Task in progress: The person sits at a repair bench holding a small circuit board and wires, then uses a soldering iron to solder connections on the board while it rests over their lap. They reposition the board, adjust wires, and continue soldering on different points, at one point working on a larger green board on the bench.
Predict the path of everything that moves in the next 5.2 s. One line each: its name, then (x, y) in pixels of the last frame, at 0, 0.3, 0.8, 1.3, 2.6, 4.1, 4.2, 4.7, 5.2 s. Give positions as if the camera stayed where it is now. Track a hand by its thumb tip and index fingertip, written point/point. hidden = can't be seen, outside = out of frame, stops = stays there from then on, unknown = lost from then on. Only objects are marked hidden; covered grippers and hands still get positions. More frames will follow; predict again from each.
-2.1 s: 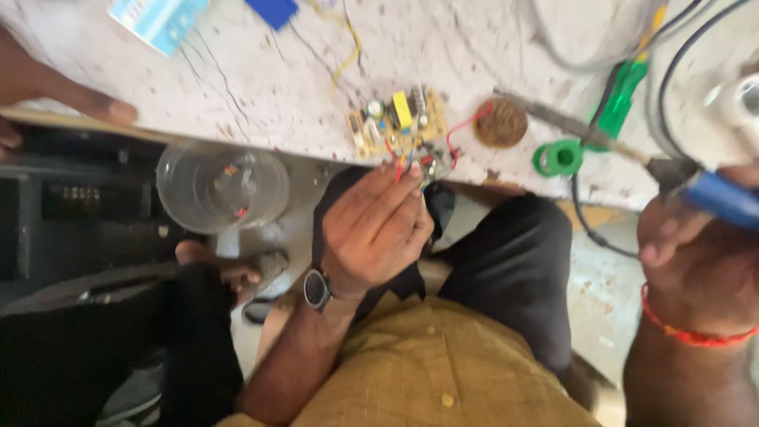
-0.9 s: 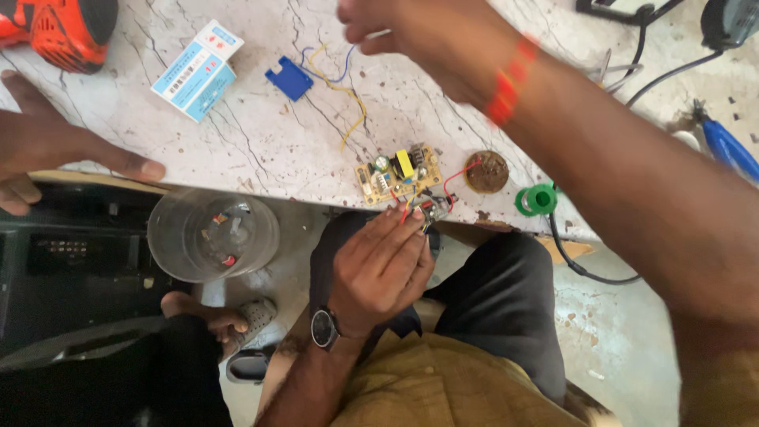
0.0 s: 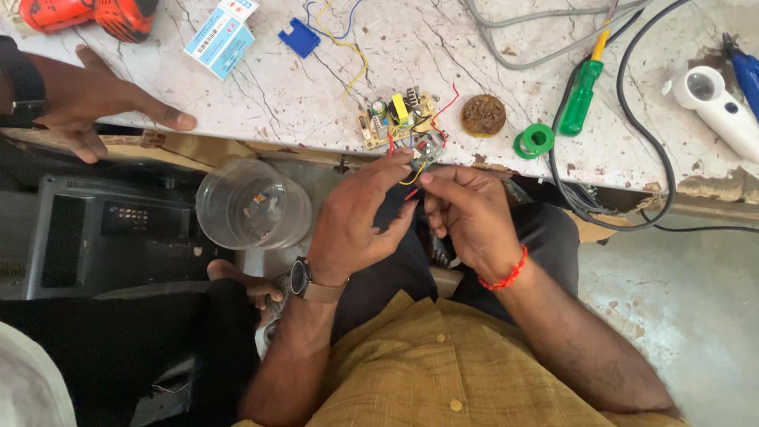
small green circuit board with red wire: (426, 147) (429, 152) (432, 155) (439, 149) (452, 139) (397, 168) (396, 167) (399, 175) (406, 182)
tan circuit board with yellow transformer: (397, 119) (397, 119) (397, 119) (397, 119) (411, 103) (397, 127) stops
left hand: (410, 206)/(404, 169) (416, 215)/(402, 191) (416, 207)/(410, 196) (424, 207)/(417, 207) (468, 147)/(434, 131) (404, 181)/(388, 147) (403, 182)/(385, 150) (406, 187)/(385, 167) (410, 190)/(388, 173)
right hand: (430, 176)/(429, 186) (441, 179)/(435, 185) (445, 184)/(439, 188) (435, 202)/(438, 195) (453, 195)/(452, 188) (434, 200)/(433, 194) (434, 198)/(431, 194) (428, 192)/(424, 186) (432, 196)/(433, 189)

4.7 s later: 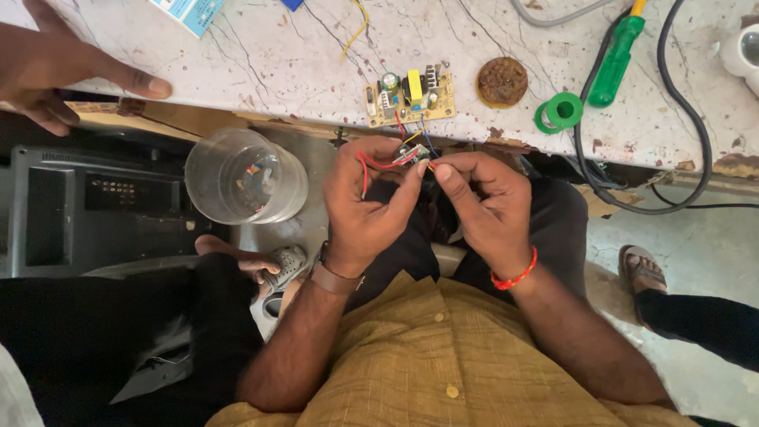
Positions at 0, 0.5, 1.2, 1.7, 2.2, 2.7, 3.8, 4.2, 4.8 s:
small green circuit board with red wire: (410, 154) (418, 162) (415, 160) (404, 155) (394, 151) (391, 158) (336, 95) (320, 97) (317, 108)
tan circuit board with yellow transformer: (410, 95) (410, 95) (410, 95) (410, 95) (410, 95) (410, 95) (401, 102) (403, 102) (401, 159)
left hand: (418, 168)/(394, 144) (423, 172)/(398, 151) (417, 173)/(394, 152) (405, 167)/(382, 140) (395, 162)/(367, 137) (377, 158)/(364, 143) (352, 97)/(309, 81) (335, 99)/(291, 85) (331, 113)/(292, 101)
right hand: (443, 174)/(437, 166) (447, 179)/(447, 170) (448, 180)/(448, 171) (447, 188)/(465, 150) (446, 199)/(462, 164) (416, 185)/(422, 161) (440, 132)/(434, 101) (435, 130)/(431, 120) (405, 129)/(405, 120)

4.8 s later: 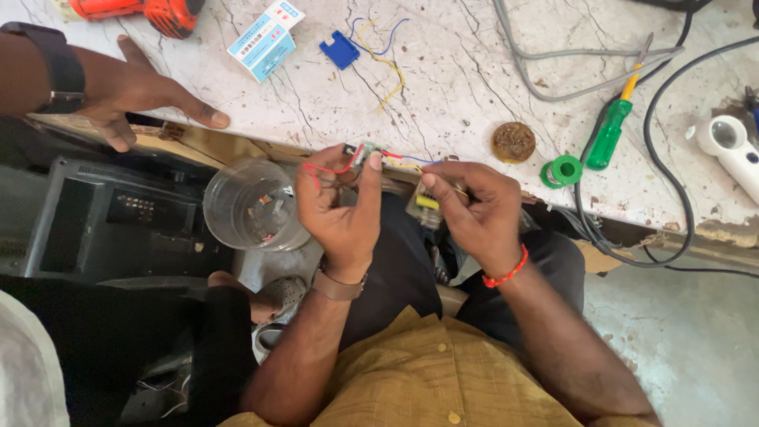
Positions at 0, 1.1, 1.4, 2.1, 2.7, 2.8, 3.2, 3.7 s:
small green circuit board with red wire: (361, 155) (412, 240) (422, 260) (443, 276) (441, 270) (441, 271) (436, 269) (435, 266)
tan circuit board with yellow transformer: (427, 204) (430, 288) (431, 311) (440, 309) (440, 300) (440, 300) (433, 293) (426, 300)
left hand: (372, 161)/(340, 148) (411, 251)/(380, 230) (422, 271)/(402, 239) (447, 286)/(437, 267) (445, 279)/(433, 262) (446, 280)/(436, 264) (441, 280)/(433, 264) (433, 276)/(429, 258)
right hand: (432, 179)/(432, 172) (453, 284)/(452, 278) (444, 291)/(448, 281) (453, 289)/(459, 283) (458, 288)/(463, 276) (459, 286)/(465, 273) (453, 286)/(460, 274) (453, 284)/(457, 271)

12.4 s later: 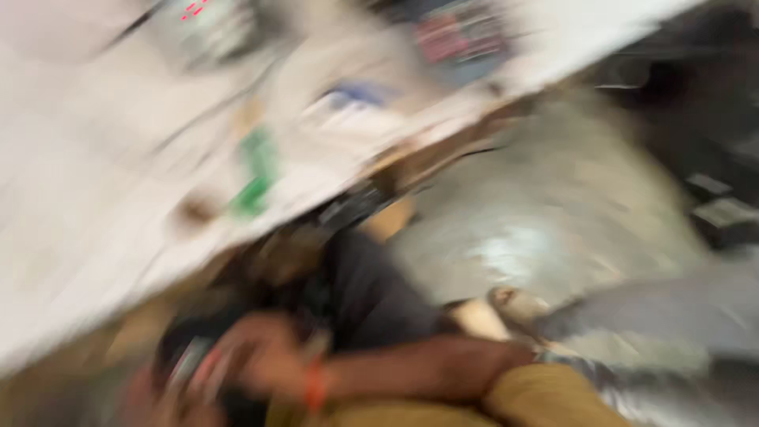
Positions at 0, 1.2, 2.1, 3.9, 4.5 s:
small green circuit board with red wire: (190, 359) (195, 345) (185, 343) (173, 343) (172, 342)
tan circuit board with yellow transformer: hidden (222, 371) (211, 367) (201, 373) (198, 368)
right hand: (222, 362)/(215, 353) (224, 349)/(217, 340) (214, 337)/(204, 335) (116, 2)/(105, 24) (342, 205)/(329, 220)

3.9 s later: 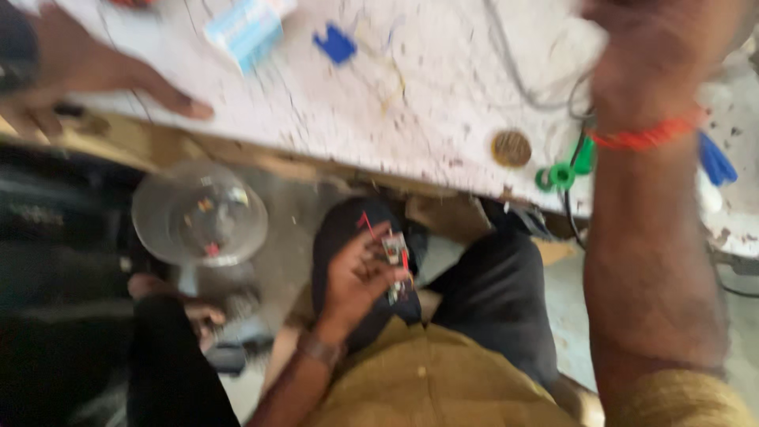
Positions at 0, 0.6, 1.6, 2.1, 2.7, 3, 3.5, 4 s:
blue-handled soldering iron: hidden (558, 269) (479, 267) (479, 267) (477, 265) (478, 263) (507, 267) (507, 270)
left hand: (399, 273)/(385, 227) (409, 279)/(398, 230) stops
right hand: outside (627, 273)/(600, 272) (526, 269)/(512, 264) (526, 269)/(512, 264) (525, 267)/(510, 263) (525, 265)/(509, 262) (558, 270)/(538, 267) (562, 272)/(543, 270)

